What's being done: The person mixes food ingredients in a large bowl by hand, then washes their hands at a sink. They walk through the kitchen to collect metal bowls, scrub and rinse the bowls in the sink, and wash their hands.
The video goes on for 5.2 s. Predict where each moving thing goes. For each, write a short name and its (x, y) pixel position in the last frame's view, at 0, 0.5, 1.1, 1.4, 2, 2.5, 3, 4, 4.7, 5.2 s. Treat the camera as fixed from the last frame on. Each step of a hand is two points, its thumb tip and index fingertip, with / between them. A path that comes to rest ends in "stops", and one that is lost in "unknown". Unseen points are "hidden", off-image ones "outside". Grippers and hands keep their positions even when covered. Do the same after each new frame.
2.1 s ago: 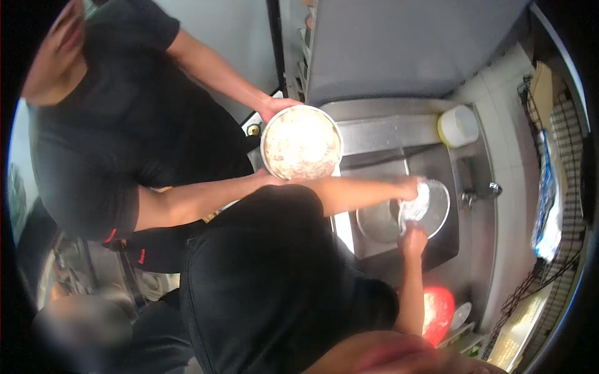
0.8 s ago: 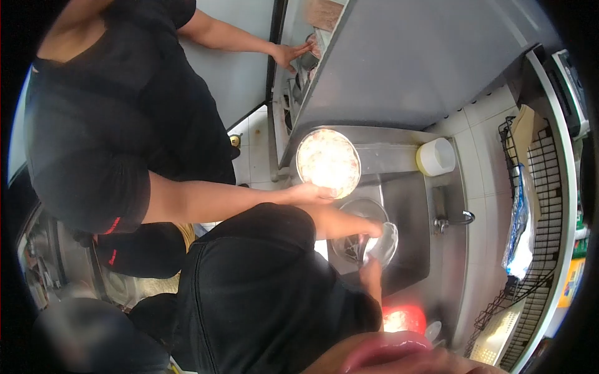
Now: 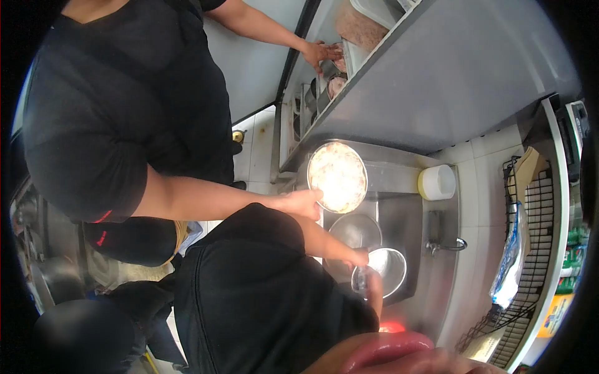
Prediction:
small steel pot: (380, 272) (380, 273) (385, 280) (383, 276) (386, 270) (386, 271) (374, 257) (378, 250) (394, 245) (387, 254)
green scouring sponge: (374, 261) (377, 260) (393, 266) (392, 261) (402, 258) hidden hidden hidden hidden (402, 257)
left hand: (367, 265)/(374, 253) (365, 265)/(377, 247) (371, 268)/(379, 256) (371, 268)/(380, 252) (371, 264)/(381, 245) (381, 266)/(389, 246) (360, 267)/(384, 254) (363, 257)/(391, 245) (367, 244)/(398, 234) (371, 249)/(381, 245)
right hand: (365, 272)/(362, 266) (368, 264)/(372, 259) (390, 264)/(394, 262) (391, 262)/(390, 259) (407, 259)/(403, 255) (392, 252)/(389, 248) (390, 264)/(390, 258) (393, 258)/(388, 250) (399, 249)/(399, 243) (417, 261)/(414, 257)

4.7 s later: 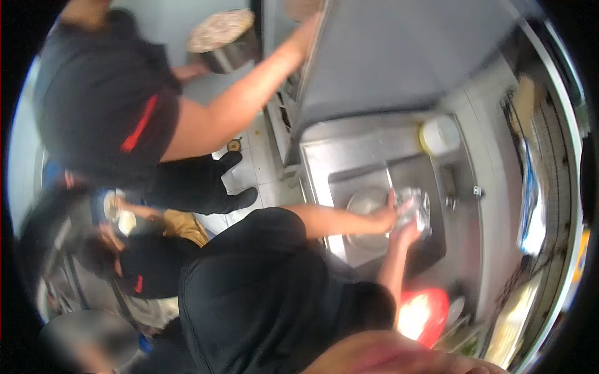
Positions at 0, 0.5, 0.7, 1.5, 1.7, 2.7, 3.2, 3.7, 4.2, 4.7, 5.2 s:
small steel pot: (410, 212) (406, 223) (408, 222) (417, 228) (416, 231) (419, 228) (407, 222) (394, 221) (396, 226) (405, 233) (409, 218)
green scouring sponge: hidden (421, 222) (417, 225) (428, 214) (428, 219) hidden hidden hidden hidden (385, 226) (390, 217)
left hand: (382, 219)/(410, 200) (388, 222)/(397, 215) (391, 222)/(395, 222) (397, 233)/(401, 231) (396, 236)/(400, 234) (403, 226)/(405, 199) (388, 218)/(403, 195) (395, 206)/(400, 194) (383, 212)/(396, 201) (396, 214)/(409, 205) (398, 197)/(401, 198)
right hand: (415, 215)/(414, 209) (437, 223)/(433, 220) (430, 222)/(427, 219) (430, 221)/(430, 218) (434, 223)/(437, 220) (399, 221)/(405, 215) (381, 220)/(383, 213) (394, 243)/(399, 237) (369, 247)/(381, 237) (373, 234)/(387, 224) (383, 230)/(388, 220)

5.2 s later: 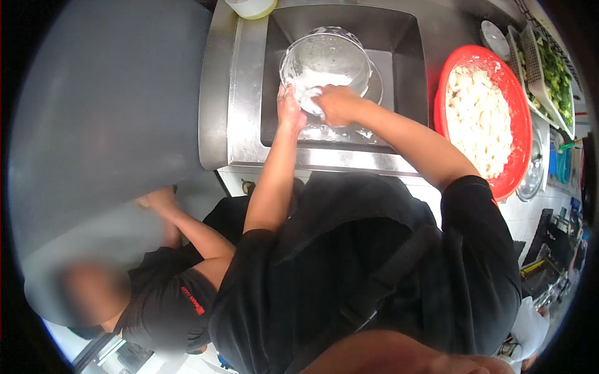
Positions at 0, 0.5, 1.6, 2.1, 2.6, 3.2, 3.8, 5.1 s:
small steel pot: (326, 69) (330, 61) (330, 55) (349, 53) (330, 77) (366, 91) (355, 67) (325, 45)
green scouring sponge: (313, 100) (313, 88) (320, 81) (314, 56) (346, 85) (371, 50) (373, 36) (346, 15)
left hand: (291, 81)/(296, 75) (293, 78)/(299, 70) (302, 74)/(299, 64) (316, 79)/(310, 66) (317, 78)/(308, 63) (360, 77)/(355, 78) (325, 50)/(329, 56) (295, 31)/(306, 35)
right hand: (324, 115)/(317, 101) (324, 96)/(322, 88) (332, 88)/(329, 85) (320, 64)/(319, 55) (357, 92)/(348, 84) (371, 57)/(369, 47) (372, 39)/(364, 35) (350, 21)/(347, 9)

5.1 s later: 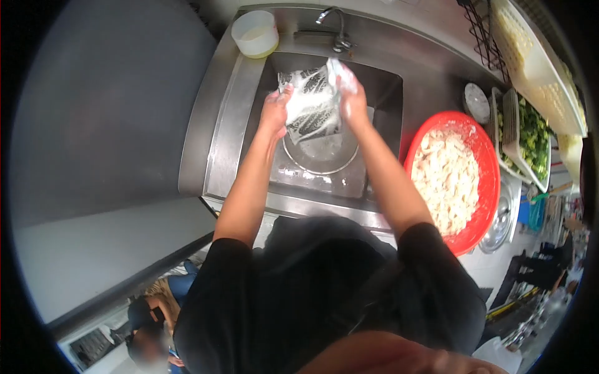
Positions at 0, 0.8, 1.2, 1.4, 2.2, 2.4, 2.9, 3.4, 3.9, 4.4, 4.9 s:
small steel pot: (312, 103) (329, 146) (315, 161) (325, 141) (305, 116) (304, 120) (311, 114) (292, 120) (304, 138) (304, 119) (286, 86)
green scouring sponge: (337, 75) (328, 127) (311, 134) (311, 134) (312, 136) (314, 139) (292, 97) (301, 103) (256, 31) stops
left hand: (287, 86)/(296, 90) (318, 140)/(317, 139) (314, 139)/(311, 126) (309, 137)/(312, 142) (287, 139)/(292, 131) (284, 144)/(289, 141) (290, 149)/(290, 152) (281, 142)/(284, 137) (286, 150)/(289, 148) (278, 118)/(277, 107) (297, 75)/(298, 70)
right hand: (339, 82)/(339, 70) (330, 150)/(321, 133) (321, 163)/(320, 150) (316, 166)/(314, 157) (316, 156)/(307, 150) (320, 157)/(311, 148) (292, 105)/(289, 91) (298, 110)/(292, 102) (269, 44)/(266, 33) (333, 66)/(334, 68) (297, 31)/(296, 37)

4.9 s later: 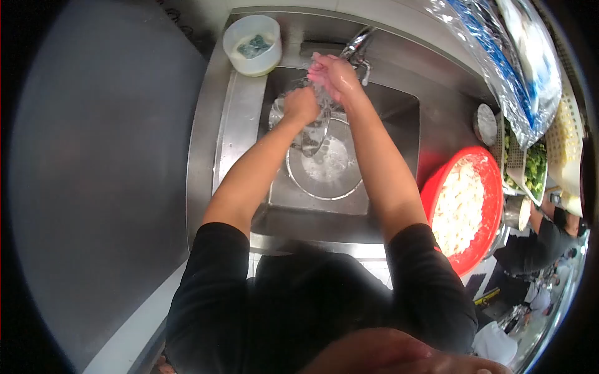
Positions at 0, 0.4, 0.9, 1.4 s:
small steel pot: (299, 120) (327, 117) (314, 123) (312, 116)
left hand: (313, 106)/(313, 98) (327, 96)/(323, 87) (328, 104)/(322, 91) (321, 95)/(319, 85)
right hand: (318, 53)/(316, 60) (331, 50)/(327, 55) (363, 71)/(355, 61) (323, 62)/(317, 59)

